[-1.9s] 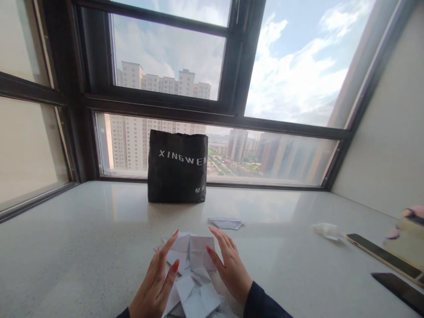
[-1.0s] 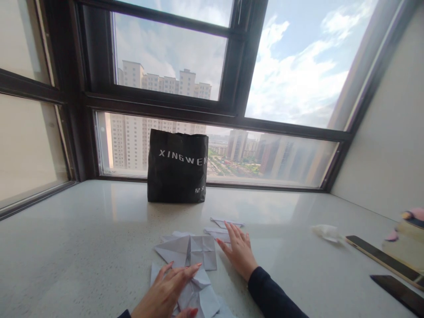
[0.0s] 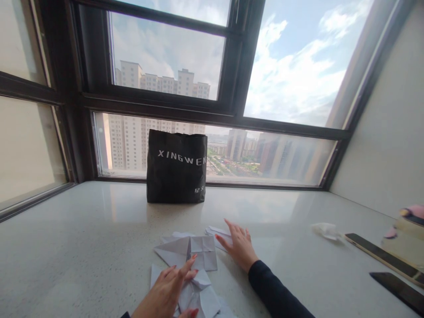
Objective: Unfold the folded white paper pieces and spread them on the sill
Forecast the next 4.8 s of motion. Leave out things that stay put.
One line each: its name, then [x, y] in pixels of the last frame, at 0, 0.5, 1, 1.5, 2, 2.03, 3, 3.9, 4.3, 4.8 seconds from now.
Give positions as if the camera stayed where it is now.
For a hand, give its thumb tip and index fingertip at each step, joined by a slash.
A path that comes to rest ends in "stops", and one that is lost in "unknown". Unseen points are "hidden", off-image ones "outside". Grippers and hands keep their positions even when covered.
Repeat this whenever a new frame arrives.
pile of folded white papers: [197, 278] [197, 278] [185, 277] [188, 276] [191, 268] [191, 268] [188, 278] [199, 282] stops
narrow folded white paper: [221, 233] [219, 240] [187, 264] [190, 262] [192, 263] [191, 263] hidden hidden hidden hidden
left hand: [197, 311]/[192, 261] [193, 302]/[198, 267] [165, 264]/[173, 242] [172, 272]/[179, 247] [177, 271]/[180, 244] [176, 270]/[179, 243] [170, 264]/[175, 242] [186, 296]/[200, 271] [188, 297]/[201, 272] [186, 298]/[201, 276]
right hand: [220, 237]/[224, 223] [218, 244]/[215, 228] [185, 282]/[193, 238] [186, 283]/[196, 236] [199, 268]/[206, 233] [200, 265]/[208, 232] [203, 286]/[187, 273] [198, 256]/[197, 235] [203, 246]/[203, 232] [201, 251]/[201, 244]

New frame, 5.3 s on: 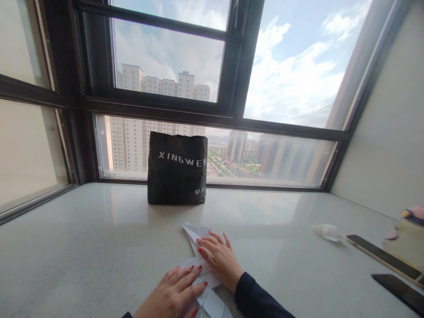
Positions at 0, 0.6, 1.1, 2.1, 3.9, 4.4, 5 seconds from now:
pile of folded white papers: [204, 283] [204, 282] [197, 282] [199, 284] [194, 280] [186, 270] [187, 283]
left hand: [191, 306]/[207, 289] [189, 305]/[202, 281] [181, 280]/[189, 262] [176, 289]/[198, 271] [171, 279]/[186, 261] [170, 270]/[182, 253] [164, 264]/[175, 248]
right hand: [199, 251]/[195, 244] [208, 250]/[213, 228] [213, 243]/[209, 231] [209, 241]/[205, 238] outside [203, 289]/[190, 279] [200, 272]/[201, 248]

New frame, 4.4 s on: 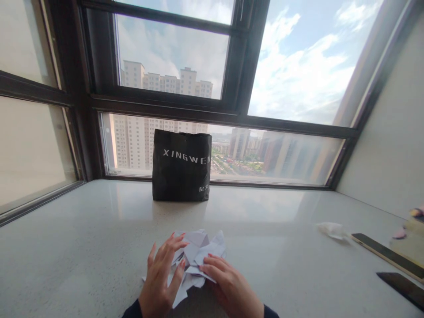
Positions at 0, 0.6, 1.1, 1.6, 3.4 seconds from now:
pile of folded white papers: [192, 263] [193, 275] [192, 272] [185, 267] [156, 261]
left hand: [176, 263]/[188, 248] [171, 257]/[181, 243] outside [195, 306]/[201, 315] [202, 304]/[200, 277]
right hand: [208, 282]/[196, 272] [206, 266]/[206, 243] [212, 251]/[208, 249] [213, 254]/[208, 239] [193, 228]/[186, 234]

